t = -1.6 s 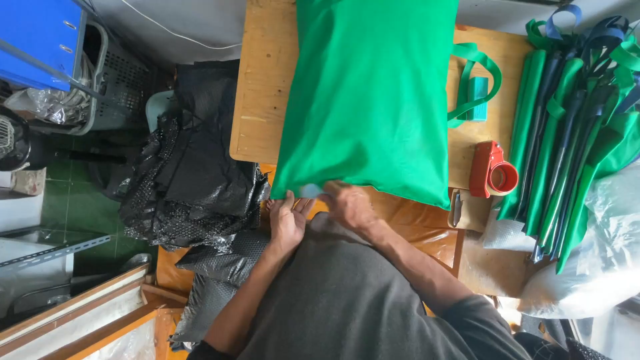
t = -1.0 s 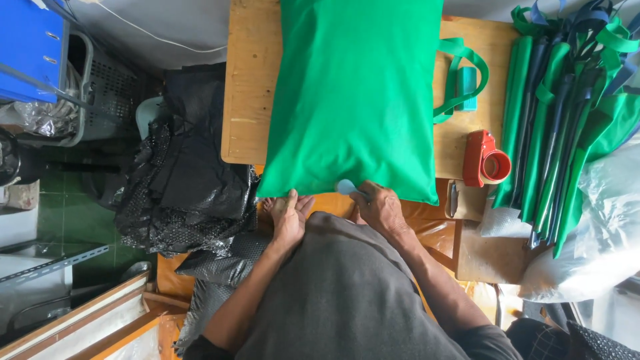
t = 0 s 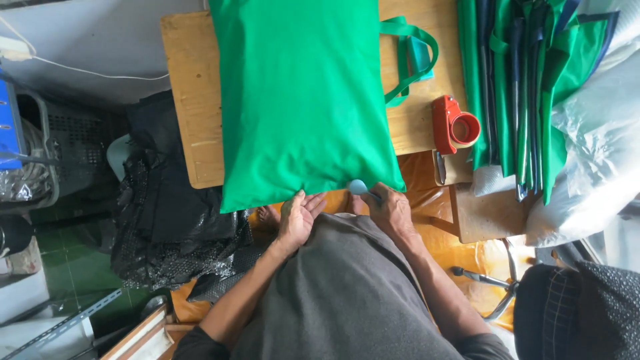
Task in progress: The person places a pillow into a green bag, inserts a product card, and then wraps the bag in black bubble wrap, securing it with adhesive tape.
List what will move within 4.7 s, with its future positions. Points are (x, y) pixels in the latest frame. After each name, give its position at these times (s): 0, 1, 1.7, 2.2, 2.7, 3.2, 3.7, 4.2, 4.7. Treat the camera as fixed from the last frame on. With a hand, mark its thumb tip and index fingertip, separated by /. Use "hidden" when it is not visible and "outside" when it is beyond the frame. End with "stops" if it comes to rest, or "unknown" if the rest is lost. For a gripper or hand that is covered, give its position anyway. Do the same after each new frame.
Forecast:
green bag with pillow: (303, 90) (295, 79) (297, 72) stops
light blue plastic spoon: (361, 190) (397, 194) (411, 195) (384, 167) (323, 89) (267, 131) (243, 130) (273, 170) (228, 207)
left hand: (304, 189)/(314, 192) (360, 186)/(362, 190) (374, 182)/(382, 188) (361, 228)/(348, 217) (281, 127)/(258, 97) (272, 146)/(236, 123) (248, 159)/(232, 135) (226, 185)/(220, 183) (191, 209)/(216, 191)
right hand: (363, 197)/(371, 195) (395, 202)/(400, 203) (412, 203)/(413, 206) (388, 176)/(391, 171) (328, 98)/(335, 100) (276, 128)/(283, 131) (252, 132)/(255, 133) (283, 174)/(291, 176) (237, 201)/(239, 202)

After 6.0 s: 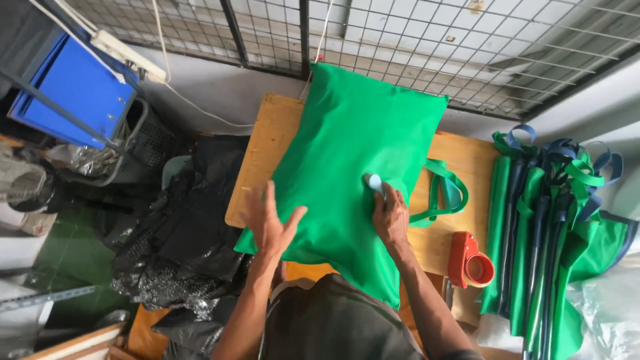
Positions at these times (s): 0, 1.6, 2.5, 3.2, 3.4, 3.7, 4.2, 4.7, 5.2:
green bag with pillow: (350, 175) (330, 189) (332, 181) (335, 181) (339, 177) (344, 178) (346, 177) (349, 177) (340, 191)
light blue plastic spoon: (377, 185) (305, 251) (438, 182) (472, 205) (477, 214) stops
left hand: (304, 208)/(268, 181) (244, 213)/(283, 216) (287, 217)/(283, 215) (192, 187)/(175, 202) (230, 185)/(226, 185) (241, 200)/(234, 196) (288, 161)/(269, 138) (285, 165)/(262, 140) (287, 167)/(266, 150)
right hand: (379, 194)/(382, 184) (305, 257)/(314, 257) (426, 189)/(429, 194) (467, 199)/(486, 199) (447, 172)/(451, 170) (425, 169)/(440, 165) (396, 167)/(428, 157) (402, 171)/(432, 162) (395, 216)/(427, 220)

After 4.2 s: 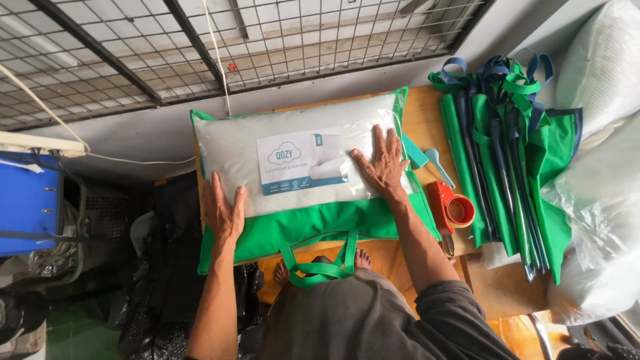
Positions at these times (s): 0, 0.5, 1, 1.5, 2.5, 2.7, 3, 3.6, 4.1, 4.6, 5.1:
green bag with pillow: (308, 176) (310, 175) (307, 193) (310, 188) (308, 166) (310, 168) (310, 168) (307, 161) (311, 165) (314, 166) (317, 155)
left hand: (242, 187)/(214, 172) (242, 192)/(209, 175) (245, 193)/(217, 184) (280, 188)/(246, 161) (231, 224)/(206, 220) (214, 235)/(193, 241) (217, 241)/(219, 248) (235, 226)/(225, 229) (223, 244)/(216, 250) (273, 224)/(250, 219) (275, 211)/(245, 199)
right hand: (349, 150)/(376, 127) (357, 152)/(382, 130) (366, 199)/(398, 188) (354, 246)/(383, 239) (320, 240)/(344, 204) (321, 242)/(342, 206) (306, 239)/(304, 201) (341, 196)/(378, 162) (345, 188)/(382, 170) (350, 199)/(391, 173) (351, 188)/(382, 164)

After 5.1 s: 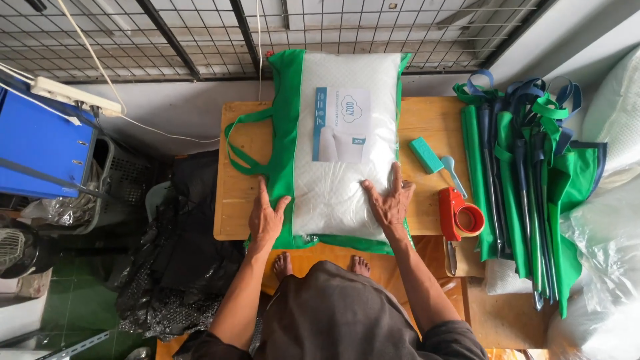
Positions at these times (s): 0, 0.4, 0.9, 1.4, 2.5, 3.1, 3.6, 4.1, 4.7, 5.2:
left hand: (287, 193)/(260, 178) (281, 201)/(267, 206) (256, 212)/(254, 224) (256, 211)/(254, 221) (253, 229)/(250, 237) (254, 239)/(253, 243) (255, 246)/(251, 245) (250, 253)/(247, 247) (224, 286)/(229, 288) (177, 284)/(187, 286)
right hand: (363, 183)/(396, 164) (365, 188)/(399, 168) (325, 207)/(335, 173) (323, 210)/(335, 174) (304, 208)/(319, 168) (305, 206)/(320, 168) (305, 207)/(321, 169) (304, 207)/(321, 169) (309, 206)/(325, 167) (308, 202)/(330, 166)

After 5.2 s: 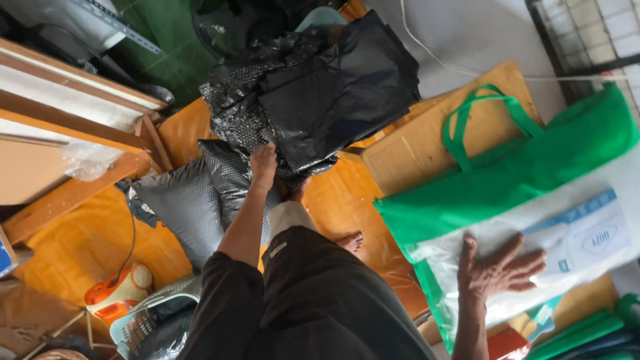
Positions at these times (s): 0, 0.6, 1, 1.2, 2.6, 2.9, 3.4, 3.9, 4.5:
black bubble wrap sheet: (335, 95) (329, 94) (330, 93) (350, 84) (492, 249) (487, 250) (506, 283) (529, 266) (545, 255)
left hand: (272, 143)/(276, 152) (271, 123)/(264, 121) (275, 130)/(264, 121) (294, 144)/(292, 143) (417, 205)/(411, 163) (441, 230)/(433, 169) (467, 221)/(455, 195) (510, 178)/(491, 167) (541, 187)/(532, 161)
right hand: (470, 240)/(525, 238) (475, 238)/(530, 234) (473, 244)/(533, 239) (472, 246)/(533, 245) (600, 343)/(596, 338) (577, 353)/(592, 340) outside (525, 344)/outside (600, 348)/outside

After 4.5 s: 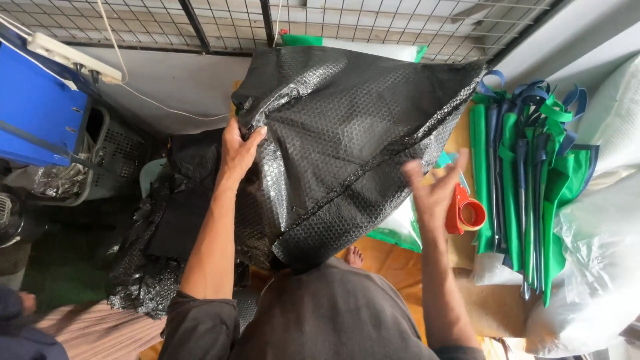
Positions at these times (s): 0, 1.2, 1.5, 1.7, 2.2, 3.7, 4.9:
black bubble wrap sheet: (340, 150) (326, 138) (340, 144) (339, 144) (337, 148) (335, 136) (341, 138)
left hand: (269, 128)/(255, 121) (256, 121)/(240, 118) (262, 138)/(251, 129) (262, 142)/(246, 135) (256, 116)/(252, 114) (232, 134)/(226, 139) (269, 159)/(269, 161)
right hand: (413, 162)/(463, 149) (402, 187)/(415, 178) (415, 212)/(429, 201) (450, 209)/(464, 193) (358, 208)/(373, 170) (377, 157)/(382, 158) (403, 192)/(430, 162)

